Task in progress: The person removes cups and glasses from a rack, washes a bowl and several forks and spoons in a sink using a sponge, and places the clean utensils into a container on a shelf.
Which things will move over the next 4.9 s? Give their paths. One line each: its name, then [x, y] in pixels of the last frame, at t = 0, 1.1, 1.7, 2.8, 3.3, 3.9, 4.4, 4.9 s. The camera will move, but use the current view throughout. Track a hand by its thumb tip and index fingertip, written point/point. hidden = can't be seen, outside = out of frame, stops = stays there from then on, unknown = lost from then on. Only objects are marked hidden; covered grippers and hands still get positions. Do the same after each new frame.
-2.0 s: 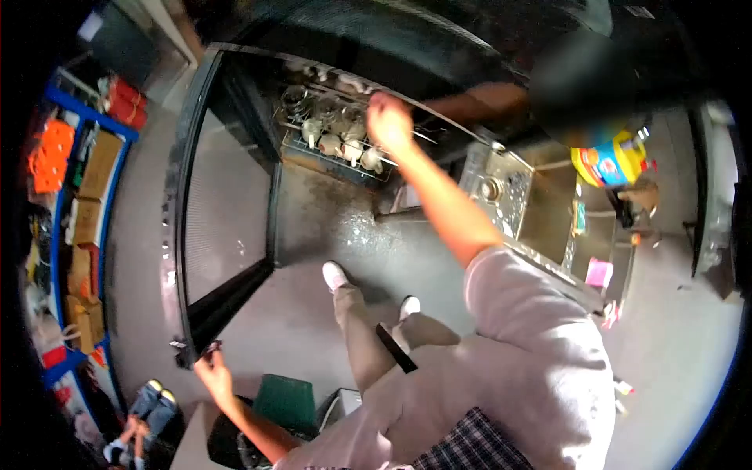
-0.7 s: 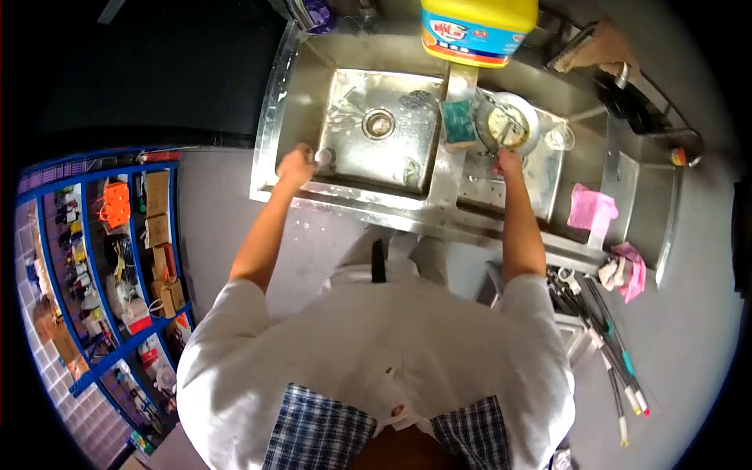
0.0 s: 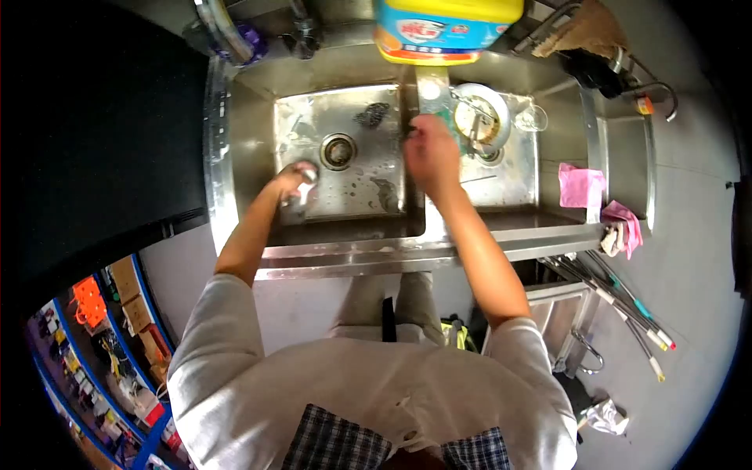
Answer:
small white cup: [305, 182] [325, 153] [307, 143] [310, 124] [298, 129] [275, 124] [293, 120] [303, 121]
steel wool scourer: [372, 114] [337, 161] [319, 140] [313, 107] [305, 127] [274, 129] [298, 121] [308, 105]
left hand: [310, 183]/[315, 170] [316, 128]/[328, 120] [292, 129]/[311, 120] [301, 112]/[311, 105] [301, 113]/[317, 109] [272, 101]/[286, 92] [286, 103]/[298, 92] [292, 104]/[301, 109]
right hand: [412, 138]/[417, 122] [322, 143]/[324, 136] [311, 142]/[318, 132] [309, 114]/[316, 108] [305, 125]/[306, 127] [287, 141]/[275, 110] [311, 115]/[314, 119] [306, 109]/[310, 98]

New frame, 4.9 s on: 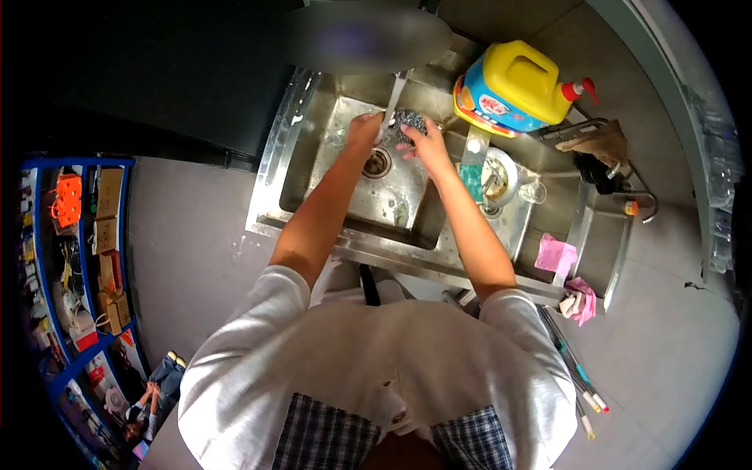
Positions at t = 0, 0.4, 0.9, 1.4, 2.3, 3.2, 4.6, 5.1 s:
small white cup: [380, 129] [379, 124] [386, 131] [376, 120] [393, 135] [381, 124] [393, 166] [404, 161]
steel wool scourer: [409, 125] [396, 121] [408, 118] [392, 124] [405, 108] [388, 198] stops
green and yellow sponge: [471, 180] [471, 180] [471, 180] [471, 180] [471, 180] [471, 180] [401, 160] [411, 161]
left hand: [381, 113]/[383, 120] [383, 122]/[375, 129] [383, 115]/[389, 114] [367, 101]/[379, 103] [385, 108]/[397, 110] [389, 113]/[387, 118] [387, 150]/[398, 152] [409, 151]/[414, 156]
right hand: [403, 125]/[405, 118] [390, 129]/[394, 111] [399, 120]/[404, 116] [388, 134]/[396, 120] [398, 109]/[405, 110] [402, 157]/[407, 152] [407, 173]/[406, 164] [417, 179]/[413, 175]

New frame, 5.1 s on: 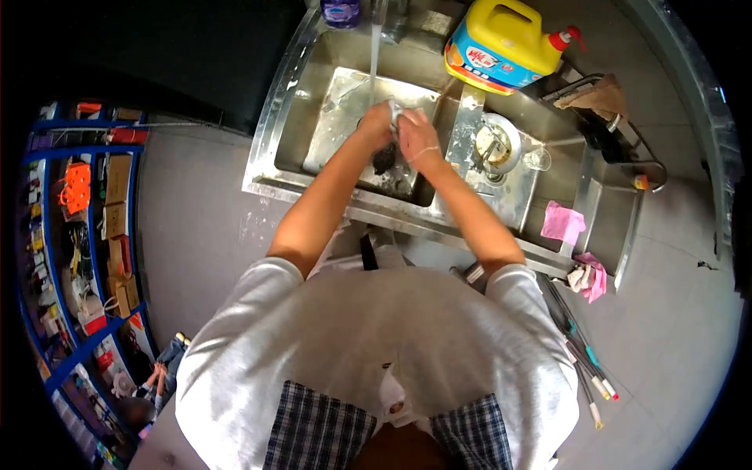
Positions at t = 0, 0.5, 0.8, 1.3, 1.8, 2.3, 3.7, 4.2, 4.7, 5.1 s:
small white cup: [392, 113] [400, 112] [393, 113] [397, 106] [381, 105] [368, 76] [371, 75] [369, 74] [371, 79] [376, 75]
green and yellow sponge: [398, 112] [415, 100] [400, 97] [409, 85] [467, 129] [460, 149] stops
left hand: [397, 102]/[403, 108] [399, 100]/[407, 95] [382, 87]/[415, 94] [386, 88]/[400, 85] [378, 87]/[389, 89] [371, 79]/[369, 67] [370, 74]/[374, 71] [364, 75]/[369, 65] [362, 58]/[379, 65] [365, 56]/[385, 62]
right hand: [403, 126]/[400, 122] [415, 115]/[408, 111] [399, 130]/[395, 114] [415, 108]/[419, 90] [464, 148]/[468, 132] [371, 80]/[373, 78] [379, 72]/[379, 70] [375, 74]/[377, 66] [378, 63]/[386, 54] [388, 39]/[392, 34]

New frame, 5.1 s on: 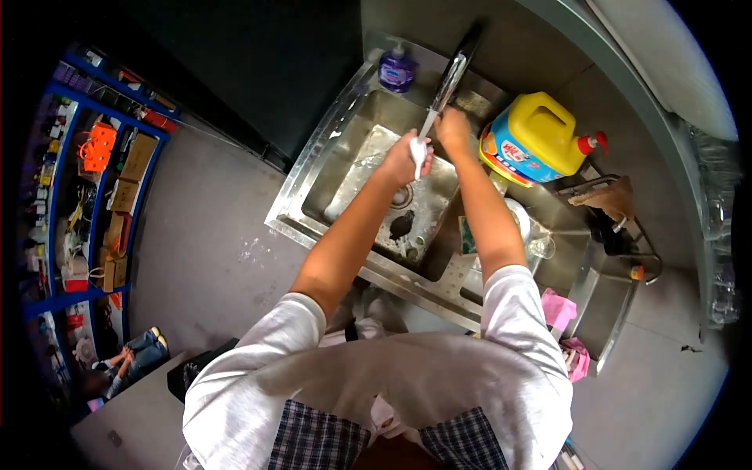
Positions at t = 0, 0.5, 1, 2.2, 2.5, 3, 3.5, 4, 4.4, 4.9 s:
black cabinet door: [217, 112] [217, 112] [217, 112] [109, 252] [114, 236] [168, 216] [177, 211] [127, 206] [183, 185] hidden
small white cup: [418, 152] [391, 145] [356, 185] [225, 211] [238, 170] hidden hidden hidden hidden hidden
left hand: [413, 130]/[429, 141] [389, 140]/[386, 134] [290, 177]/[291, 170] [144, 276]/[138, 265] [146, 271]/[137, 261] [151, 287]/[143, 285] [154, 294]/[152, 295] [178, 279]/[175, 267] [259, 202]/[257, 183] [311, 205]/[312, 206]
right hand: [436, 118]/[440, 113] [419, 128]/[419, 134] [352, 188]/[353, 185] [226, 225]/[229, 228] [239, 171]/[241, 181] [291, 89]/[298, 95] [296, 91]/[301, 94] [210, 212]/[209, 203] [412, 326]/[417, 320] [517, 270]/[513, 272]

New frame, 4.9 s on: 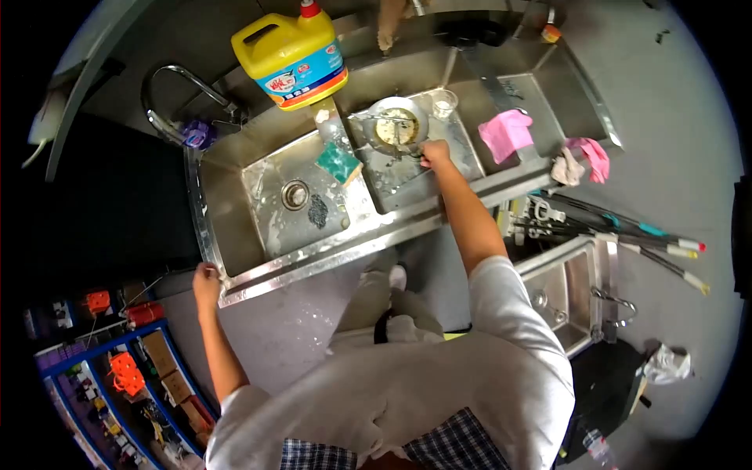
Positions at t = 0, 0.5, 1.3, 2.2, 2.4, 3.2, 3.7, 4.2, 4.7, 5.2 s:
green and yellow sponge: [340, 163] [340, 163] [340, 163] [340, 163] [340, 163] [323, 158] [268, 172] [266, 169] [244, 164] [246, 161]
metal forks: [397, 130] [394, 121] [281, 192] [244, 181] [241, 173] [224, 183] [229, 192] [248, 180] [236, 181] [234, 179]
left hand: [212, 269]/[214, 269] [307, 218]/[307, 220] [271, 181]/[272, 179] [236, 165]/[240, 161] [238, 165]/[245, 160] [232, 182]/[232, 180] [233, 200]/[236, 199] [255, 183]/[262, 187] [246, 183]/[250, 184] [238, 182]/[246, 181]
right hand: [422, 144]/[422, 148] [390, 137]/[395, 137] [274, 140]/[273, 129] [255, 192]/[255, 201] [248, 186]/[248, 196] [317, 168]/[315, 145] [259, 167]/[266, 155] [271, 155]/[261, 168] [240, 151]/[246, 145] [255, 155]/[253, 149]

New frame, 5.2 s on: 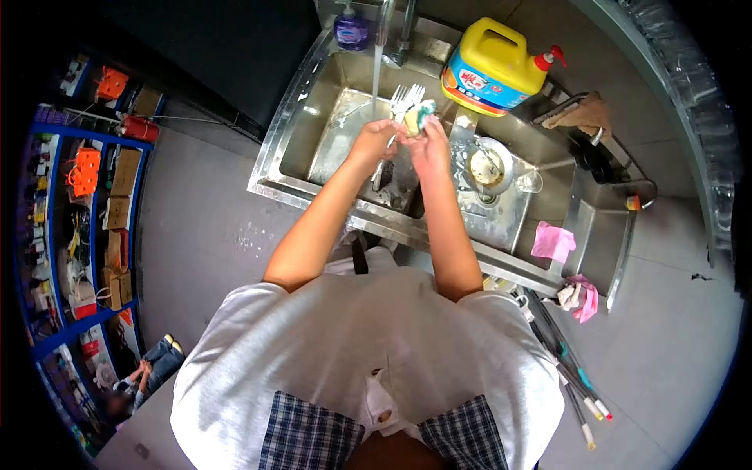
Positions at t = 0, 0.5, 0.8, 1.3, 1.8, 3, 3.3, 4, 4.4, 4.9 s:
green and yellow sponge: [418, 117] [430, 103] [418, 118] [440, 164] [434, 133] [442, 152] [442, 152] [442, 152] [442, 152] hidden
metal forks: [397, 120] [403, 124] [418, 109] [409, 90] [431, 130] [361, 86] [353, 115] [369, 99] [375, 90] [368, 93]
left hand: [398, 125]/[404, 132] [390, 106]/[394, 113] [416, 95]/[414, 100] [400, 75]/[399, 78] [425, 108]/[420, 110] [347, 89]/[345, 96] [351, 120]/[351, 126] [369, 104]/[373, 105] [366, 97]/[366, 101] [368, 99]/[373, 107]
right hand: [426, 119]/[425, 112] [432, 100]/[435, 89] [416, 117]/[419, 104] [437, 161]/[433, 155] [433, 136]/[430, 128] [404, 83]/[414, 72] [371, 70]/[375, 54] [369, 75]/[376, 79] [397, 70]/[394, 73] [366, 67]/[376, 76]

